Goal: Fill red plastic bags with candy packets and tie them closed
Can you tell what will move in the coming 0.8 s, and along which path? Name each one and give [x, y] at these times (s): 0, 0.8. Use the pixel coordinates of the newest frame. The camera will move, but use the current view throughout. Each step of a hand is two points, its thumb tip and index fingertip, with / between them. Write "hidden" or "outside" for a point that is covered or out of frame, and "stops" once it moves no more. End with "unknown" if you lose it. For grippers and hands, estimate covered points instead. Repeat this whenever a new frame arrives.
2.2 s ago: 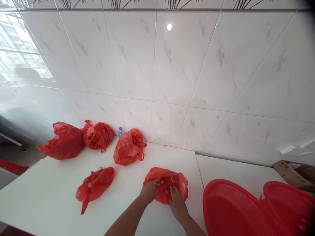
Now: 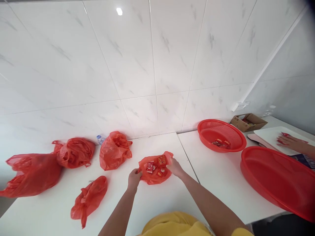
left hand: [143, 170]/[142, 170] [138, 163]/[135, 166]
right hand: [166, 165]/[165, 158] [174, 162]/[175, 155]

